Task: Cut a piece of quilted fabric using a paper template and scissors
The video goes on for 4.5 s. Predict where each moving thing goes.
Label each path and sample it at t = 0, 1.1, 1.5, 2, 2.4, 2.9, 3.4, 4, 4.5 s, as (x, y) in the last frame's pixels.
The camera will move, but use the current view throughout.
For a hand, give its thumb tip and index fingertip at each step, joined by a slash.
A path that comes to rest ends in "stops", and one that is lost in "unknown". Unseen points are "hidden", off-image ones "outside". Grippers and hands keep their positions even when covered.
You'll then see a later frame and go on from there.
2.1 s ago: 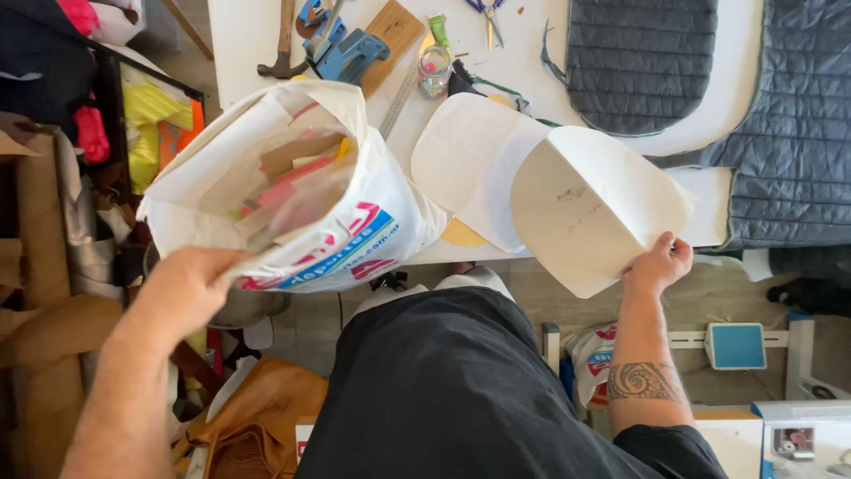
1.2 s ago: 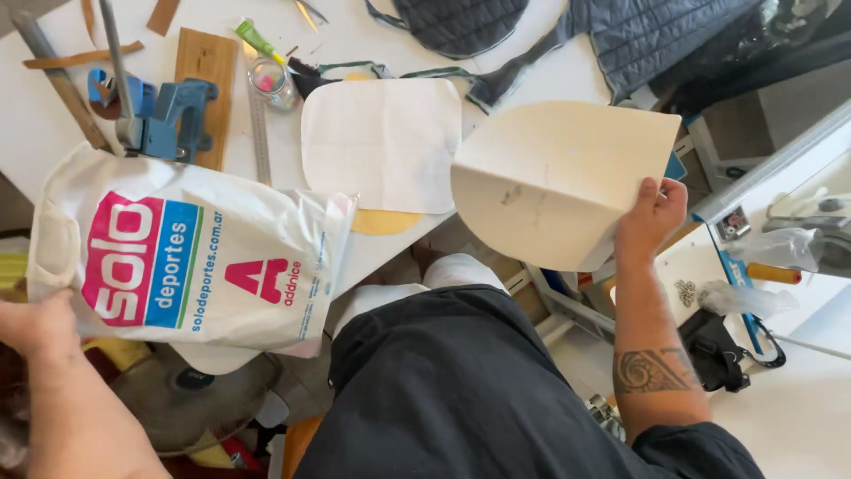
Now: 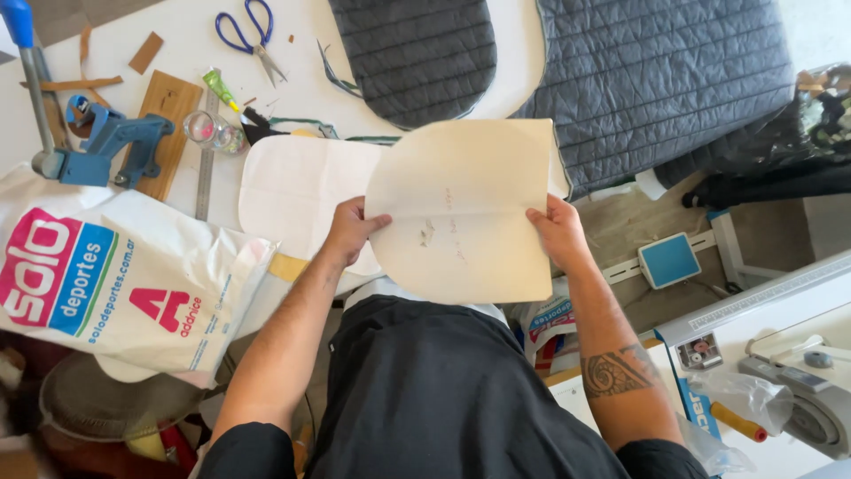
arch-shaped paper template with red writing: (461, 210) (415, 46) (425, 47) stops
left hand: (390, 218)/(384, 207) (429, 106)/(411, 119) (406, 122)/(394, 130) (403, 124)/(397, 125) (415, 118)/(409, 121) (416, 121)/(406, 125) (462, 188)/(453, 184) (522, 221)/(522, 214) (567, 240)/(559, 235)
right hand: (523, 210)/(523, 200) (483, 75)/(483, 82) (487, 79)/(488, 88) (484, 81)/(486, 90) (495, 69)/(495, 76) (494, 70)/(495, 77) (586, 180)/(586, 181) (692, 243)/(684, 251) (767, 200)/(760, 207)

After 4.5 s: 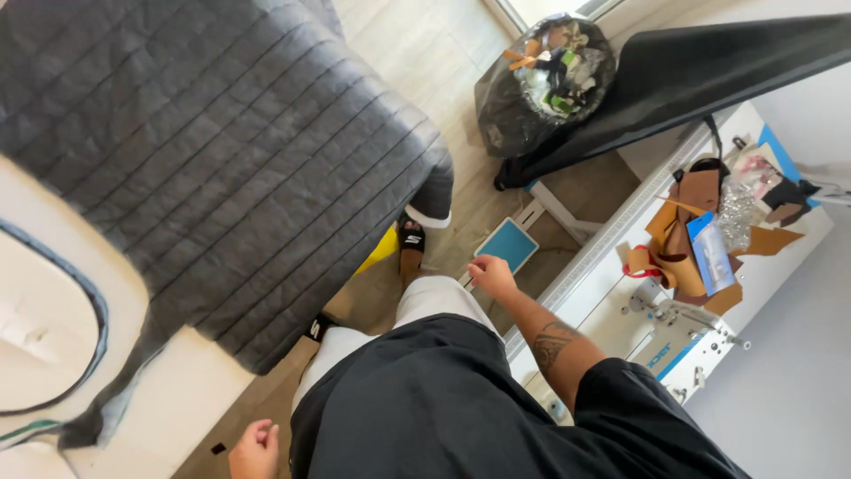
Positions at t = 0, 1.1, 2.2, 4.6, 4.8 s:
left hand: (275, 424)/(270, 418) (428, 182)/(402, 162) (337, 28)/(337, 37) outside outside
right hand: (471, 266)/(470, 273) (584, 117)/(578, 124) outside outside outside

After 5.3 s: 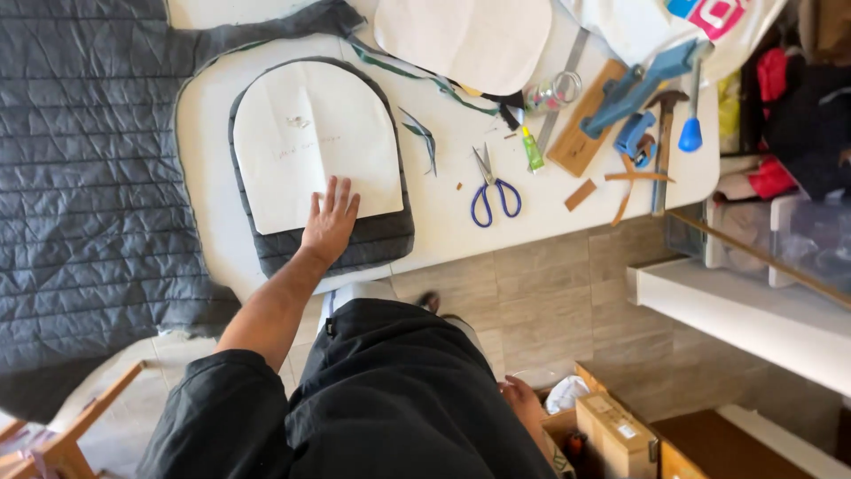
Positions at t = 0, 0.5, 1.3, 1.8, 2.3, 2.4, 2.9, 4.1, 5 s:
arch-shaped paper template with red writing: (316, 146) (319, 180) (324, 195) (320, 197) (322, 194) (320, 196) (322, 198) stops
rounded dark gray quilted fabric piece: (322, 165) (320, 173) (323, 175) (319, 180) (322, 179) (322, 181) (324, 186) (326, 182) (305, 194)
left hand: (340, 217)/(357, 193) (352, 240)/(358, 221) (362, 251)/(364, 236) (332, 290)/(329, 276) (344, 280)/(330, 245) (345, 279)/(328, 243) (347, 282)/(332, 247) (364, 255)/(356, 228) (386, 226)/(370, 192)
right hand: (505, 386)/(505, 377) (563, 299)/(559, 292) (515, 280)/(514, 269) (406, 246)/(411, 235) (395, 243)/(407, 223) (397, 242)/(407, 227) (408, 236)/(410, 234) (460, 277)/(462, 277) (485, 214)/(502, 187)

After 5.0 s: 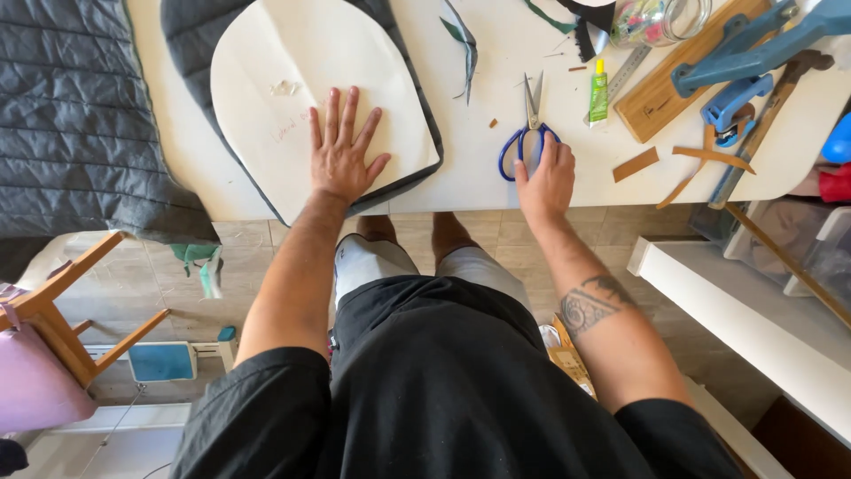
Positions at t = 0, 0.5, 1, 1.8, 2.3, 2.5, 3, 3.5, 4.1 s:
arch-shaped paper template with red writing: (319, 104) (324, 138) (337, 116) (335, 121) stops
rounded dark gray quilted fabric piece: (295, 88) (288, 127) (306, 114) (304, 117) (307, 120) (307, 120) (307, 120) (308, 114) (304, 120)
blue-handled scissors: (532, 128) (532, 144) (502, 241) (437, 195) (470, 208) (453, 157) (442, 141) stops
left hand: (393, 153)/(381, 104) (388, 120)/(345, 98) (400, 136)/(375, 91) (407, 168)/(414, 113) (407, 169)/(417, 116) (408, 169)/(417, 115) (405, 171)/(418, 117) (409, 202)/(417, 195) (411, 210)/(415, 209)
right hand: (518, 161)/(548, 133) (522, 171)/(545, 144) (481, 250)/(489, 242) (421, 206)/(443, 195) (442, 206)/(465, 199) (429, 168)/(456, 161) (432, 165)/(454, 146) stops

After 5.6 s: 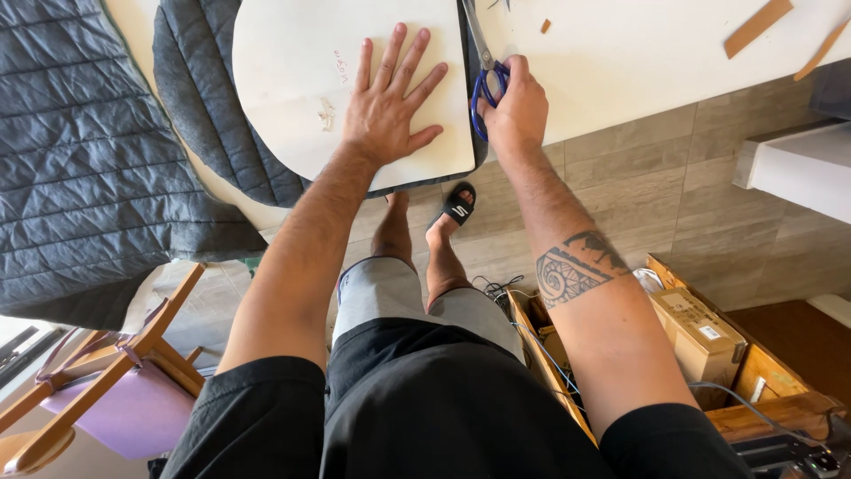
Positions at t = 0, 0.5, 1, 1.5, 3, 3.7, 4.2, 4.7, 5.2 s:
arch-shaped paper template with red writing: (354, 77) (360, 76) (376, 82) (376, 92) (414, 139) (422, 167) stops
rounded dark gray quilted fabric piece: (319, 82) (326, 80) (344, 81) (347, 91) (382, 133) (392, 157) stops
blue-handled scissors: (487, 67) (542, 174) (482, 189) (480, 198) (442, 219) (449, 218) (458, 222) stops
left hand: (446, 131)/(451, 62) (451, 137)/(457, 69) (448, 154)/(463, 90) (457, 162)/(462, 94) (458, 192)/(476, 119) (460, 193)/(475, 120) (461, 194)/(476, 122) (460, 199)/(474, 129) (454, 206)/(473, 137)
right hand: (479, 103)/(501, 72) (524, 173)/(528, 172) (458, 179)/(477, 175) (458, 182)/(476, 185) (432, 216)/(425, 208) (439, 219)/(432, 213) (447, 225)/(442, 224) stops

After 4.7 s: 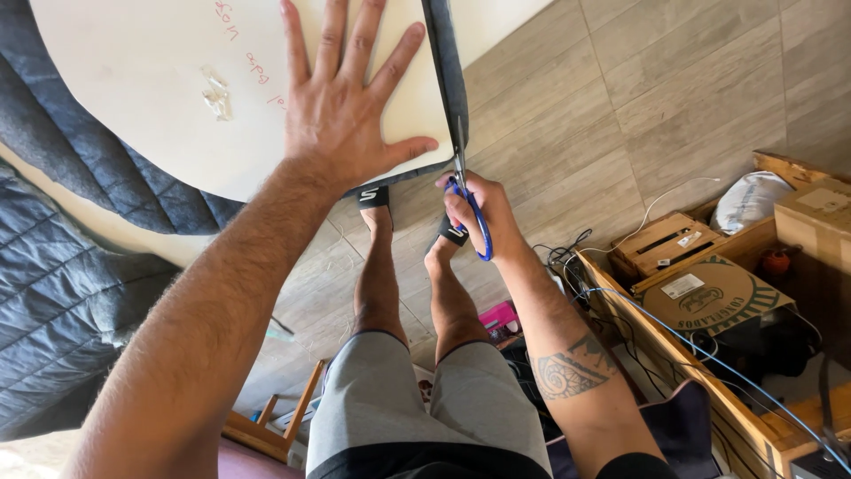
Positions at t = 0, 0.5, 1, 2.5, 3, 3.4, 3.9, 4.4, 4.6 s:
arch-shaped paper template with red writing: (246, 69) (246, 69) (246, 69) (260, 109) stops
rounded dark gray quilted fabric piece: (213, 88) (213, 88) (213, 88) (232, 123) stops
blue-handled scissors: (463, 184) (458, 188) (460, 191) (456, 197) (451, 191) (454, 185) (452, 180) (455, 161) (453, 157)
left hand: (440, 144)/(420, 20) (437, 158)/(426, 37) (439, 159)/(419, 34) (433, 182)/(421, 79) (433, 192)/(417, 101) (395, 152)/(399, 87) (398, 150)/(389, 70) (394, 148)/(381, 66) (393, 147)/(378, 64)
right hand: (447, 195)/(437, 189) (442, 198)/(436, 198) (443, 198)/(442, 207) (436, 202)/(439, 222) (435, 199)/(430, 198) (435, 190)/(442, 200) (431, 188)/(442, 207) (433, 166)/(441, 183) (433, 163)/(438, 180)

